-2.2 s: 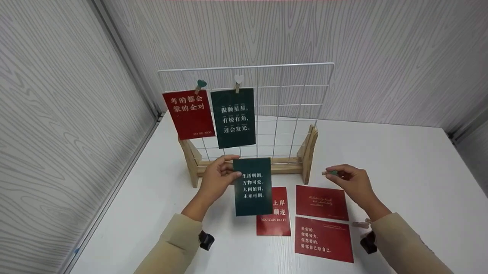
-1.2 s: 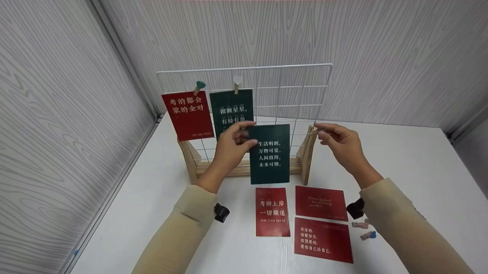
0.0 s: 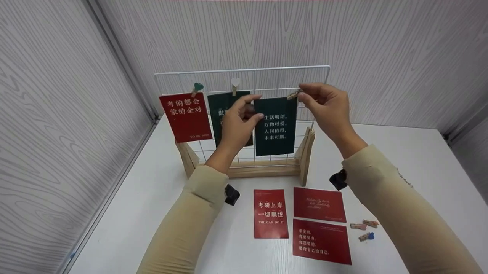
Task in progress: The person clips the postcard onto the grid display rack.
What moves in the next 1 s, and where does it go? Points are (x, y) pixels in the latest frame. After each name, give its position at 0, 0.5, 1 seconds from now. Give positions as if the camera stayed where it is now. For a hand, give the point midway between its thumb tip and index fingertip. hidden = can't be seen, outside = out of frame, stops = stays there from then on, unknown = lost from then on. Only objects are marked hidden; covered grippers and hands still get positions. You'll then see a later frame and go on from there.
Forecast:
wooden clip with green heart: (294, 94) (290, 86) (286, 86)
right hand: (296, 88) (291, 80) (286, 78)

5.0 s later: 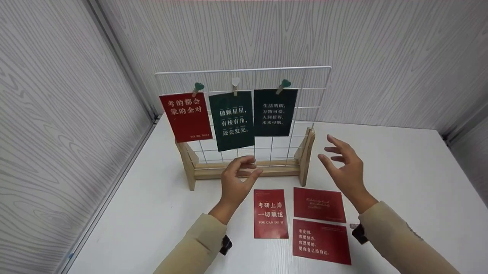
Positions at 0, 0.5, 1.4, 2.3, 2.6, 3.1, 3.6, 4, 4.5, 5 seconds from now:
red YOU CAN DO IT postcard: (271, 214) (271, 214) (271, 214) (271, 214) (270, 214) (271, 213) (271, 207) (278, 199) (293, 187) (303, 167)
wooden clip with orange heart: (369, 223) (369, 223) (369, 223) (369, 223) (369, 223) (374, 217) (366, 207) (359, 193) (346, 168) (343, 141)
left hand: (255, 160) (259, 174) (260, 188) (257, 192) (257, 192) (256, 191) (257, 184) (262, 175) (277, 160) (286, 140)
right hand: (320, 143) (329, 163) (349, 194) (363, 218) (365, 220) (367, 214) (359, 201) (352, 187) (341, 162) (339, 135)

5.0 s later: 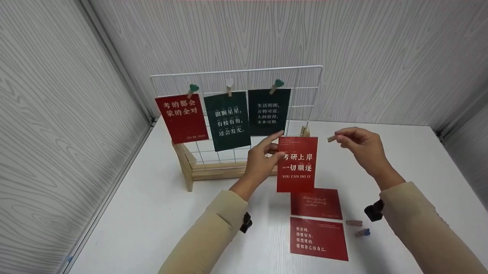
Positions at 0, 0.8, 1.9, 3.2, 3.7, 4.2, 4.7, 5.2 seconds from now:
red YOU CAN DO IT postcard: (297, 164) (305, 140) (310, 116) (308, 114) stops
wooden clip with orange heart: (335, 138) (334, 104) (329, 84) (322, 87) stops
left hand: (281, 139) (286, 117) (292, 99) (291, 97) (289, 97) (286, 104) (291, 127) (293, 153)
right hand: (333, 133) (334, 98) (332, 77) (322, 80) (319, 80) (327, 83) (341, 106) (344, 133)

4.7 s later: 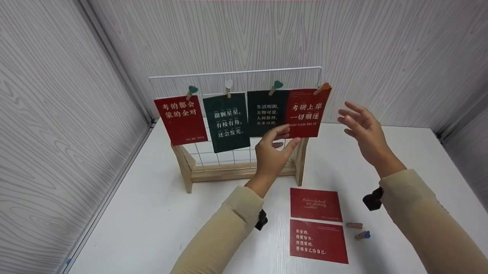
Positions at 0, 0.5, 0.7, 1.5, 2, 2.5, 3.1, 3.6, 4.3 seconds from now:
red landscape postcard with Chinese text: (318, 241) (318, 241) (318, 241) (318, 241) (318, 241) (318, 241) (317, 243) (311, 237) (281, 215)
wooden clip with pink heart: (355, 225) (355, 225) (355, 225) (355, 225) (355, 225) (355, 225) (355, 225) (348, 207) (321, 193)
left hand: (290, 129) (293, 155) (292, 164) (299, 209) (296, 221) (293, 224) (293, 225) (287, 222) (261, 200)
right hand: (341, 107) (344, 135) (346, 145) (346, 187) (348, 207) (348, 218) (349, 220) (342, 203) (316, 188)

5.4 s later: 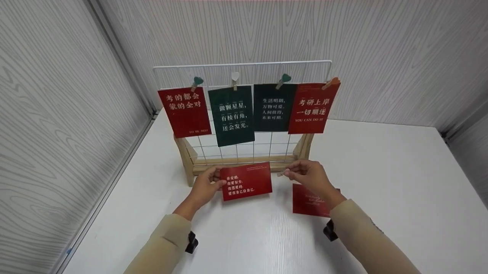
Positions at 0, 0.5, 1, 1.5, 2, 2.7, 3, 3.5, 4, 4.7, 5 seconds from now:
red landscape postcard with Chinese text: (246, 181) (236, 171) (231, 164) (226, 160) (223, 160) (223, 159) (223, 159) (222, 156) stops
wooden clip with pink heart: (284, 173) (267, 162) (253, 154) (247, 144) (247, 144) (242, 145) stops
left hand: (223, 171) (214, 160) (208, 153) (204, 148) (202, 148) (202, 147) (202, 146) (203, 144) (200, 145) (209, 156) (220, 162)
right hand: (282, 168) (266, 157) (252, 147) (246, 138) (242, 137) (241, 138) (240, 139) (238, 141) (240, 141) (250, 150) (256, 155)

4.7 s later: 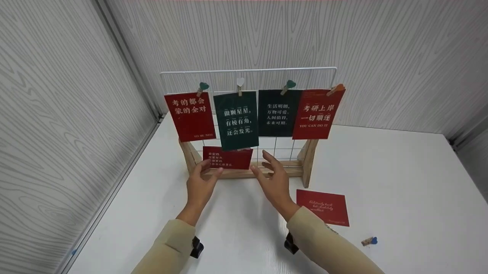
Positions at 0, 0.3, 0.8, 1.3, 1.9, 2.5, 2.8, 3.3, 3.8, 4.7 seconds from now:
wooden clip with blue heart: (370, 241) (370, 241) (370, 241) (370, 241) (370, 241) (370, 241) (370, 241) (371, 241) (370, 241) (347, 218)
left hand: (213, 160) (224, 166) (252, 176) (280, 186) (297, 192) (296, 197) (294, 197) (292, 200) (292, 201) (285, 193)
right hand: (254, 155) (260, 160) (280, 172) (305, 180) (337, 191) (361, 210) (368, 222) (364, 233) (365, 236) (342, 214)

